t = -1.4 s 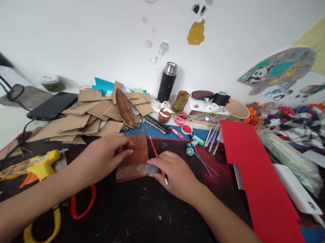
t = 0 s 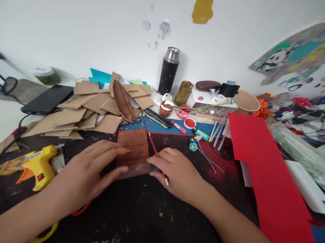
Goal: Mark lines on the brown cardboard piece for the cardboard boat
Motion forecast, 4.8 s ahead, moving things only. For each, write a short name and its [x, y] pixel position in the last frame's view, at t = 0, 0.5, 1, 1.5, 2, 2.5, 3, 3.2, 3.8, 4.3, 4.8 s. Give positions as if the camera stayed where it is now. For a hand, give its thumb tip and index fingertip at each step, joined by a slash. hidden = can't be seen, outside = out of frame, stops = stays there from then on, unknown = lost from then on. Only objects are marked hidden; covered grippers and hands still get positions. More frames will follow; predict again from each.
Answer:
red pencil: [158, 159] [159, 159] [160, 158] [161, 158] [160, 158] [161, 158] [165, 157] [164, 158] stops
left hand: [125, 166]/[128, 154] [120, 182]/[127, 172] [117, 178]/[127, 172] [109, 187]/[122, 178] [109, 187]/[121, 178] [110, 185]/[122, 175] [117, 177]/[121, 168] [118, 175]/[122, 167] [120, 175]/[120, 169] [118, 175]/[118, 168] [116, 176]/[116, 169]
right hand: [149, 173]/[146, 164] [149, 173]/[147, 165] [152, 171]/[147, 163] [153, 171]/[147, 163] [154, 171]/[148, 163] [153, 168]/[149, 163] [159, 165]/[154, 163] [158, 165]/[153, 164] [157, 166]/[152, 164] stops

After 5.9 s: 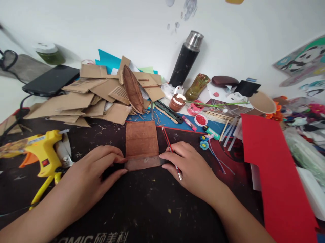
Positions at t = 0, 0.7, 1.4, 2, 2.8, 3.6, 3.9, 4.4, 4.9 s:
brown rectangular cardboard piece: [142, 144] [142, 144] [142, 144] [142, 144] [142, 144] [142, 144] [142, 144] [142, 144] [147, 139]
left hand: [126, 167]/[123, 165] [128, 168]/[123, 162] [127, 168]/[122, 162] [126, 170]/[123, 161] [126, 169]/[123, 163] [126, 171]/[124, 161] [126, 171]/[124, 163] [133, 164]/[131, 157] [135, 161]/[133, 155]

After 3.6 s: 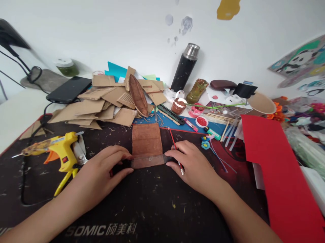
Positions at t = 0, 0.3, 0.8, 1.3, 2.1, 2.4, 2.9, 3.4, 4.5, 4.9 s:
clear plastic ruler: [152, 161] [152, 161] [153, 159] [155, 157] [153, 158] [152, 162] [151, 164] [152, 163] [150, 163] [156, 155]
red pencil: [176, 151] [176, 151] [176, 151] [174, 151] [172, 153] [171, 155] [173, 158] [175, 155] [173, 154] [177, 150]
brown rectangular cardboard piece: [147, 145] [147, 145] [147, 145] [152, 139] stops
left hand: [133, 167]/[131, 160] [134, 167]/[131, 161] [139, 162]/[137, 156] [141, 159]/[139, 154] [140, 160]/[140, 149] [140, 161]/[137, 159] [136, 160]/[132, 161] [141, 163]/[137, 158] [139, 158]/[133, 162] [138, 160]/[138, 156]
right hand: [168, 161]/[165, 157] [168, 161]/[165, 157] [166, 161]/[164, 155] [166, 161]/[163, 155] [163, 164]/[161, 158] [162, 166]/[162, 161] [162, 165]/[162, 161] [164, 161]/[164, 157] [164, 163]/[163, 156] [171, 157]/[167, 151]

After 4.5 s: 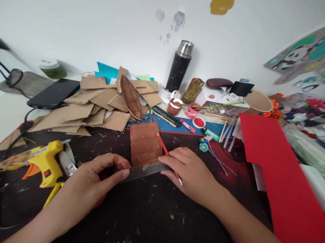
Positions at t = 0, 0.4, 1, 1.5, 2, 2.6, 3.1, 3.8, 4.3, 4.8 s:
clear plastic ruler: [145, 171] [152, 161] [152, 161] [152, 161] [152, 161] [152, 161] [152, 161] [152, 160] [152, 160] [154, 158]
red pencil: [170, 159] [175, 154] [175, 154] [176, 154] [176, 154] [175, 153] [175, 153] [175, 152] [175, 153] [177, 151]
left hand: [132, 167]/[127, 170] [131, 168]/[132, 164] [126, 176]/[133, 168] [119, 179]/[133, 169] [119, 179]/[132, 170] [122, 178]/[133, 169] [123, 176]/[133, 168] [123, 174]/[132, 167] [125, 172]/[133, 166] [128, 175]/[135, 163]
right hand: [161, 169]/[159, 161] [168, 162]/[164, 156] [168, 161]/[163, 155] [169, 160]/[163, 155] [169, 160]/[163, 154] [168, 159]/[163, 154] [168, 159]/[163, 154] [168, 159]/[163, 154] [168, 159]/[163, 154] [170, 158]/[166, 152]

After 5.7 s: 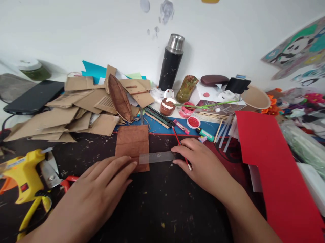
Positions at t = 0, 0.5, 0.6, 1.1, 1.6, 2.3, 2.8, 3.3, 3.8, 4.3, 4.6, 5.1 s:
clear plastic ruler: [163, 157] [161, 161] [161, 161] [161, 164] [161, 164] [161, 164] [160, 163] [161, 163] [164, 147] [162, 148] [163, 151] [163, 151]
red pencil: [182, 148] [180, 152] [180, 152] [181, 154] [181, 155] [180, 154] [179, 154] [178, 153] [182, 148] [182, 149] [172, 162] [156, 152]
left hand: [126, 179]/[136, 163] [122, 184]/[138, 171] [123, 185]/[138, 171] [122, 185]/[139, 169] [122, 188]/[138, 170] [124, 188]/[140, 171] [122, 185]/[139, 171] [125, 185]/[139, 170] [123, 179]/[130, 157] [121, 174]/[125, 162] [122, 172]/[126, 161] [121, 169]/[125, 161]
right hand: [177, 158]/[171, 153] [177, 164]/[171, 160] [177, 164]/[171, 160] [178, 166]/[172, 162] [179, 166]/[172, 162] [178, 165]/[172, 161] [174, 166]/[172, 162] [174, 164]/[172, 162] [171, 157]/[173, 152] [172, 155]/[167, 151] [165, 159]/[156, 158] [155, 136]/[150, 155]

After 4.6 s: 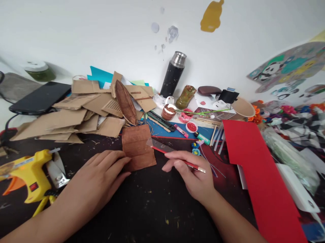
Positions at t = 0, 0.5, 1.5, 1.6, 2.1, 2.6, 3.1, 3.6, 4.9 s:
red pencil: [178, 159] [163, 151] [159, 161] [159, 160] [159, 161] [159, 162] [159, 162] [159, 162] [172, 154]
right hand: [173, 157]/[163, 157] [164, 136]/[156, 154] [147, 154]/[143, 164] [147, 154]/[143, 164] [146, 155]/[143, 166] [146, 154]/[143, 167] [146, 155]/[144, 168] [146, 156]/[144, 169] [164, 141]/[161, 156]

